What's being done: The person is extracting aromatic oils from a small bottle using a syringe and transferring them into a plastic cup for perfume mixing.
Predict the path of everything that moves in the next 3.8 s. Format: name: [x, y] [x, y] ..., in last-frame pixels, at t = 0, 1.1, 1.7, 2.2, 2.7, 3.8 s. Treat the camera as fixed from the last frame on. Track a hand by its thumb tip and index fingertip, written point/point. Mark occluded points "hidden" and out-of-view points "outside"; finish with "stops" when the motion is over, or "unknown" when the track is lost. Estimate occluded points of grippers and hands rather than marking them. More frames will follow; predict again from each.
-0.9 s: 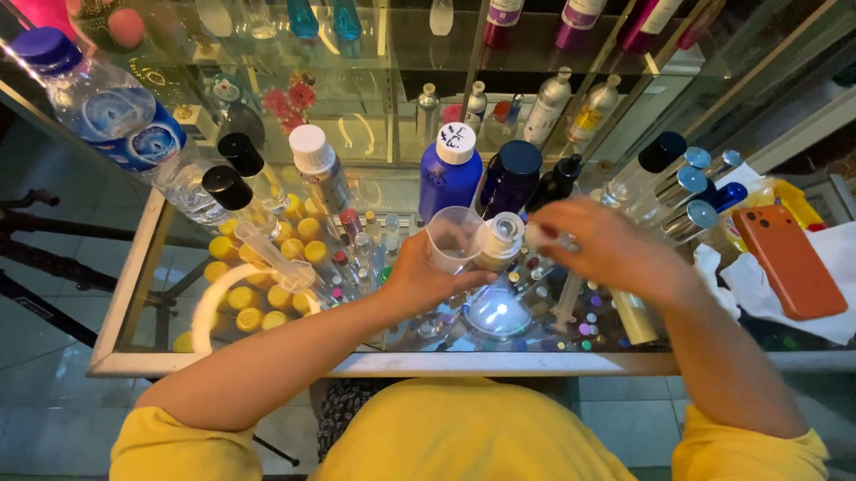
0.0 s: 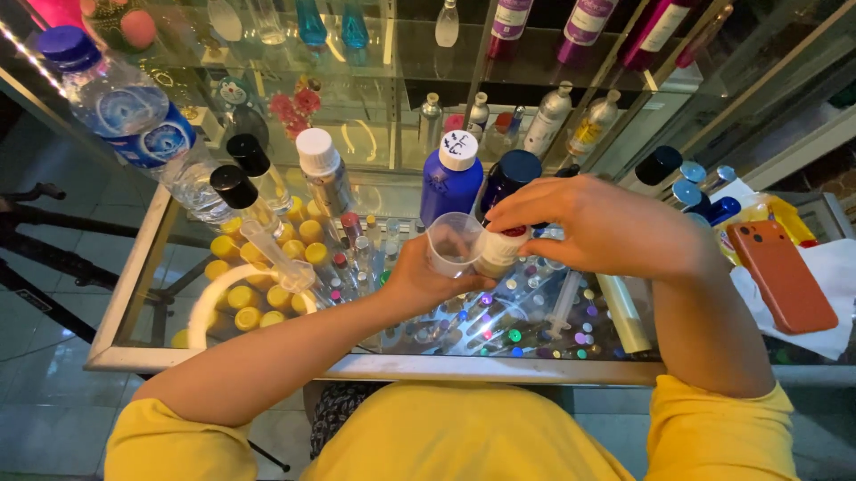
clear plastic cup: [453, 243] [456, 247] [455, 246] [454, 247] [456, 248] [470, 251]
small silver oil bottle with label: [495, 257] [497, 259] [495, 258] [494, 259] [494, 260] [386, 110]
white screw cap with red sticker: [508, 237] [511, 237] [511, 235] [510, 236] [510, 238] [428, 53]
right hand: [524, 253]/[487, 231] [524, 252]/[508, 226] [512, 258]/[512, 226] [513, 260]/[511, 228] [505, 265]/[516, 241] [424, 106]/[399, 46]

